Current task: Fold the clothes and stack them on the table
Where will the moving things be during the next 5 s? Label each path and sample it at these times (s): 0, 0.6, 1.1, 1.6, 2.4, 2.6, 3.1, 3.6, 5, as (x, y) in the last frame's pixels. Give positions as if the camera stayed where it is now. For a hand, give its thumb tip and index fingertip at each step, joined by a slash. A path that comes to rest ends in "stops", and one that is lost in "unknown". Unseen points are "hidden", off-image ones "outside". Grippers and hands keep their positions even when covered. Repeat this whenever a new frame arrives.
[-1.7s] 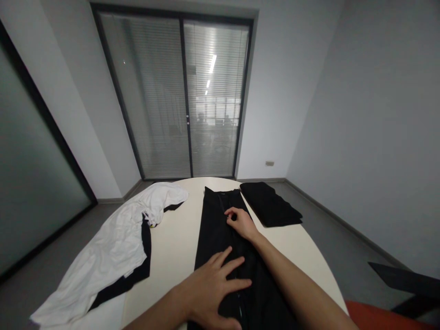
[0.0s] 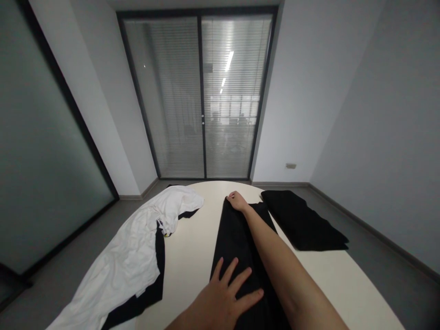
black trousers: (243, 252) (247, 257) (257, 267) (257, 267) (255, 267) (256, 267) (255, 265) (256, 265) (249, 268)
left hand: outside/(264, 294) outside/(266, 295) outside/(265, 299) outside/(266, 298) outside/(264, 299) outside/(263, 299) outside/(263, 299) outside/(266, 293) (243, 296)/(246, 270)
right hand: (227, 198)/(227, 196) (232, 201)/(231, 195) (263, 210)/(260, 209) (262, 209)/(255, 203) (256, 209)/(256, 209) (258, 206)/(253, 206) (253, 205)/(252, 204) (251, 209)/(248, 205) (247, 241)/(245, 231)

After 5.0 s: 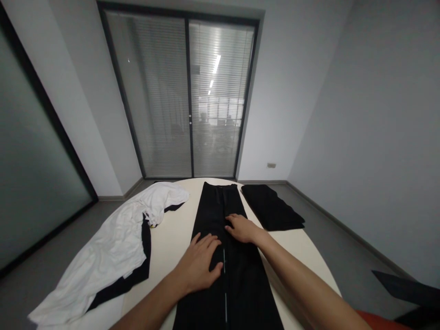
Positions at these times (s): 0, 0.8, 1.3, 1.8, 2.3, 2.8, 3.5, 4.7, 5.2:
black trousers: (226, 246) (227, 245) (223, 241) (223, 239) (224, 239) (224, 239) (225, 240) (222, 225) (227, 247)
left hand: (219, 265)/(223, 246) (223, 285)/(229, 260) (217, 304)/(230, 263) (231, 322)/(240, 295) (236, 305)/(238, 301) (232, 300)/(239, 303) (214, 299)/(217, 291) (209, 264)/(215, 257) (204, 276)/(203, 275)
right hand: (226, 225)/(225, 218) (231, 238)/(233, 224) (230, 251)/(229, 229) (230, 248)/(229, 232) (230, 249)/(229, 232) (231, 253)/(227, 235) (238, 290)/(233, 267) (227, 262)/(219, 254) (238, 282)/(242, 281)

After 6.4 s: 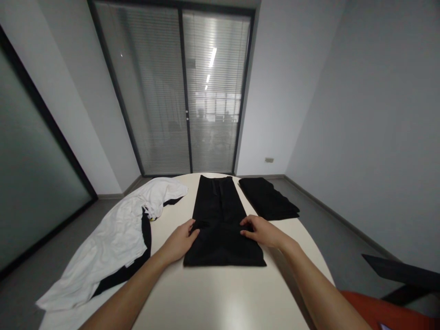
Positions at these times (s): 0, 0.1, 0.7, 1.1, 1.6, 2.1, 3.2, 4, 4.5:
black trousers: (221, 226) (221, 228) (220, 230) (220, 247) (219, 245) (220, 248) (220, 257) stops
left hand: (201, 230)/(203, 229) (201, 234)/(202, 233) (199, 222)/(200, 216) (200, 240)/(203, 234) (200, 228)/(199, 220) (199, 225)/(199, 216) (204, 245)/(209, 229) (203, 241)/(215, 239) (202, 240)/(207, 227)
right hand: (242, 233)/(241, 226) (242, 238)/(242, 230) (238, 217)/(236, 214) (238, 239)/(234, 232) (234, 225)/(233, 223) (235, 220)/(232, 218) (235, 245)/(232, 240) (220, 239)/(214, 230) (221, 235)/(218, 232)

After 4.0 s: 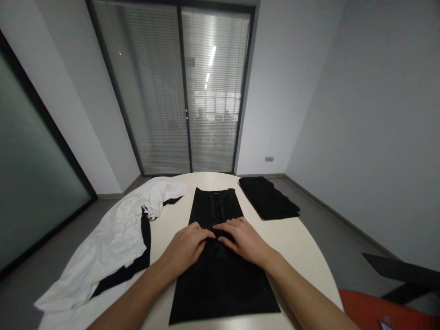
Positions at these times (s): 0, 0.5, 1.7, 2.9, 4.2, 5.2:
black trousers: (220, 258) (219, 258) (220, 243) (219, 260) (219, 262) (220, 257)
left hand: (203, 241)/(215, 238) (202, 240)/(207, 226) (195, 223)/(192, 210) (194, 226)/(193, 211) (190, 224)/(192, 217) (190, 224)/(191, 214)
right hand: (220, 238)/(214, 229) (221, 234)/(218, 231) (221, 205)/(218, 202) (219, 205)/(216, 201) (236, 207)/(235, 205) (238, 206)/(239, 196)

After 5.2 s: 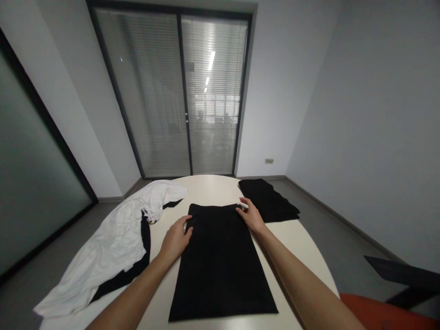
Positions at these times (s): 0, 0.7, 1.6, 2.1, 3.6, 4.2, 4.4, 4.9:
black trousers: (219, 261) (219, 251) (218, 221) (222, 214) (218, 218) (220, 267) (220, 276) (220, 281)
left hand: (190, 228)/(191, 217) (202, 239)/(205, 227) (192, 230)/(194, 221) (201, 235)/(201, 227) (208, 245)/(211, 241) (207, 242)/(211, 238) (208, 249)/(214, 234) (201, 237)/(203, 226)
right hand: (237, 209)/(239, 199) (225, 229)/(227, 214) (226, 224)/(227, 212) (231, 220)/(233, 210) (227, 253)/(221, 226) (225, 248)/(220, 238) (223, 243)/(218, 230) (231, 228)/(228, 221)

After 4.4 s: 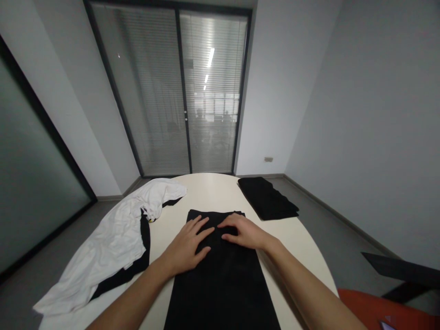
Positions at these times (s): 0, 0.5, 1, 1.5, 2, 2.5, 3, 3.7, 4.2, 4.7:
black trousers: (220, 273) (220, 278) (219, 277) (220, 277) (220, 275) (219, 274) (220, 274) (220, 269) (219, 248) (218, 230)
left hand: (207, 247)/(214, 232) (201, 235)/(203, 224) (189, 227)/(192, 225) (188, 223)/(187, 223) (186, 222)/(187, 221) (187, 226)/(186, 223) (188, 227)/(183, 221) (189, 222)/(186, 221) (185, 214)/(185, 207) (184, 219)/(187, 214)
right hand: (223, 240)/(217, 228) (231, 226)/(228, 218) (233, 226)/(235, 225) (234, 223)/(234, 220) (236, 219)/(240, 220) (236, 215)/(239, 215) (237, 218)/(240, 216) (239, 216)/(241, 216) (244, 206)/(243, 205) (251, 210)/(247, 206)

